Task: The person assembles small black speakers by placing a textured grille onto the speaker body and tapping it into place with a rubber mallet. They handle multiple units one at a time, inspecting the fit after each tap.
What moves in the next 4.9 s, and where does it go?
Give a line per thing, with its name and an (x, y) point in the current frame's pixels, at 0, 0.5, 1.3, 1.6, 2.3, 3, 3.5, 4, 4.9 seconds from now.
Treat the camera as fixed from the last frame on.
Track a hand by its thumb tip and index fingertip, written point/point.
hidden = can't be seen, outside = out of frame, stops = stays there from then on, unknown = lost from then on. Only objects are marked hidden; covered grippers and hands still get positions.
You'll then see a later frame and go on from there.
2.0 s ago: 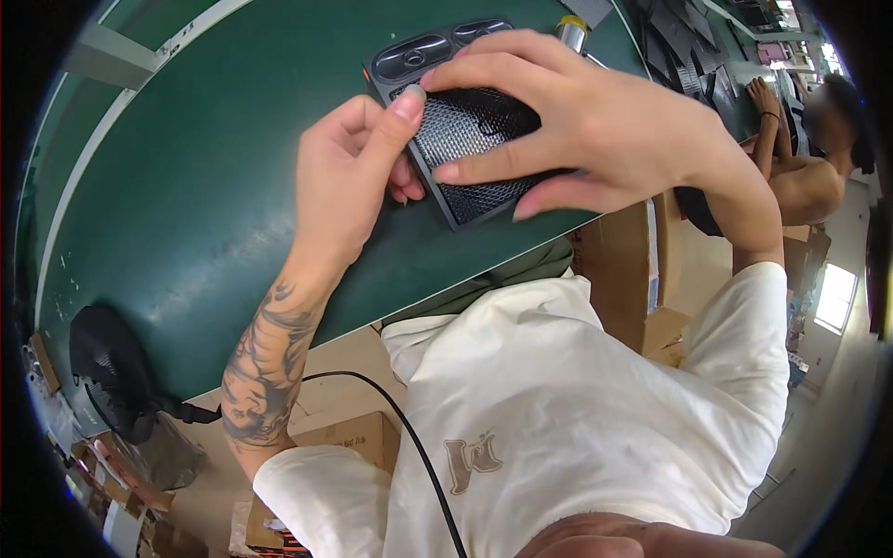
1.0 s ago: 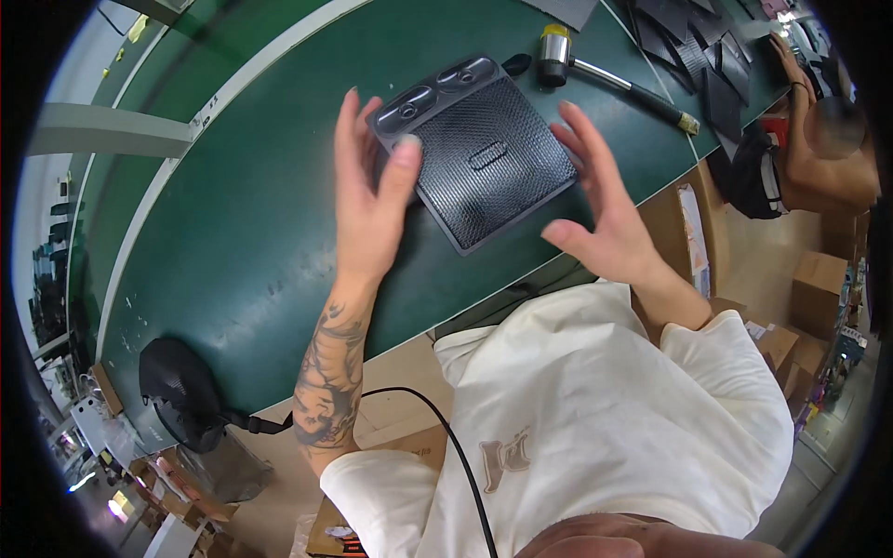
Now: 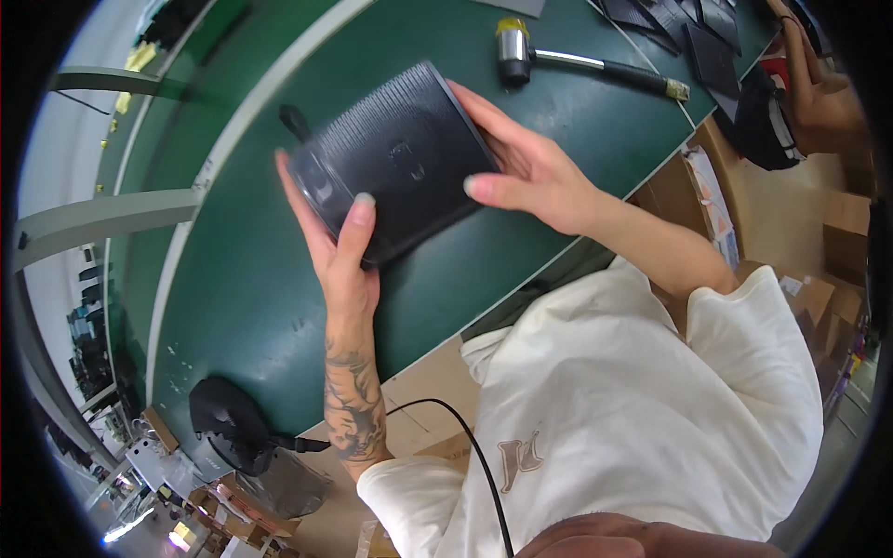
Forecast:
black speaker with textured grille and orange clip: (393, 165) (385, 144) (391, 148) (387, 153) (380, 147) (387, 147) (369, 183) (374, 170) (378, 166)
rubber mallet with yellow and black head: (589, 64) (589, 64) (589, 64) (589, 64) (589, 64) (589, 64) (589, 64) (509, 31) (517, 112)
left hand: (365, 200)/(289, 156) (341, 203)/(274, 154) (378, 188)/(280, 153) (367, 181)/(275, 148) (393, 207)/(289, 144) (395, 181)/(295, 147) (308, 186)/(271, 159) (314, 155)/(300, 142) (309, 151)/(300, 137)
right hand: (469, 188)/(448, 97) (430, 122)/(424, 73) (431, 126)/(429, 64) (425, 130)/(419, 56) (429, 143)/(370, 59) (420, 158)/(386, 68) (481, 54)/(458, 25) (506, 47)/(477, 25) (514, 115)/(472, 95)

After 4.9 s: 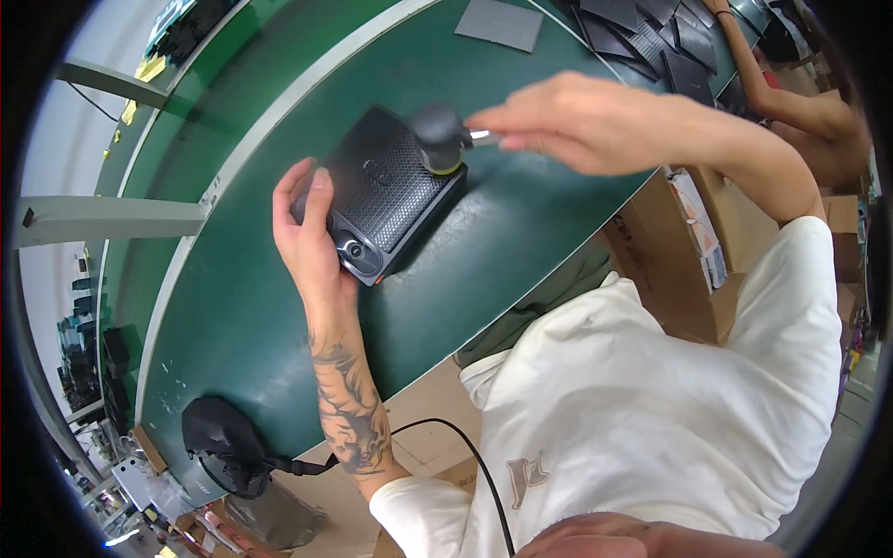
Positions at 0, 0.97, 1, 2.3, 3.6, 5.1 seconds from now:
black speaker with textured grille and orange clip: (382, 193) (375, 191) (374, 193) (387, 197) (369, 68) outside
rubber mallet with yellow and black head: (513, 137) (449, 197) (446, 194) (406, 117) (550, 99) (550, 99)
left hand: (319, 175)/(309, 162) (325, 171)/(316, 161) (324, 171)/(317, 162) (301, 190)/(323, 170) (299, 194)/(305, 167) (360, 172)/(360, 163)
right hand: (511, 139)/(473, 123) (478, 198)/(420, 193) (474, 193)/(415, 187) (420, 122)/(375, 114) (361, 61)/(352, 28) (495, 294)/(498, 278)

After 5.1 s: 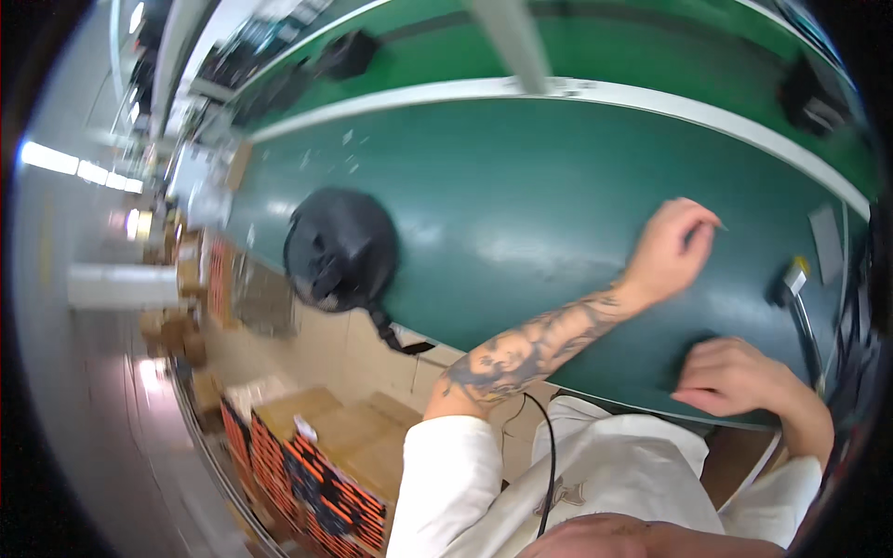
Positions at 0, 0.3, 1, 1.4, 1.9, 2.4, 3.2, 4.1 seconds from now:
left hand: (707, 229)/(711, 223) (685, 227)/(692, 220) (833, 415)/(817, 453) (852, 316)/(858, 356) (838, 427)/(832, 423) (829, 454)/(833, 442) (832, 374)/(808, 372) (746, 202)/(710, 216)
right hand: (683, 396)/(693, 389) (637, 370)/(654, 369) (624, 352)/(641, 354) (628, 359)/(637, 357) (628, 344)/(628, 343) (632, 358)/(645, 357) (627, 348)/(631, 347) (643, 360)/(650, 362)

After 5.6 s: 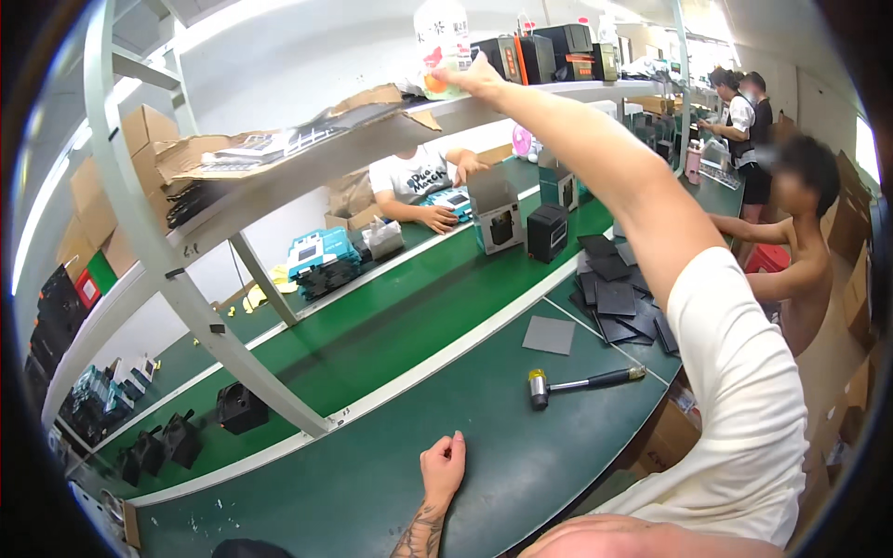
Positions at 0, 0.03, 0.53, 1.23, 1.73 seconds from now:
clear plastic drink bottle with white label: (442, 49) (445, 45) (571, 344) (575, 493) (513, 439)
left hand: (455, 436)/(449, 459) (459, 432)/(452, 456) (459, 434)/(464, 445) (533, 477)/(571, 451) (496, 404)/(495, 382)
right hand: (424, 77)/(471, 64) (429, 76)/(465, 62) (606, 391)/(563, 345) (591, 467)/(545, 494) (519, 480)/(525, 413)

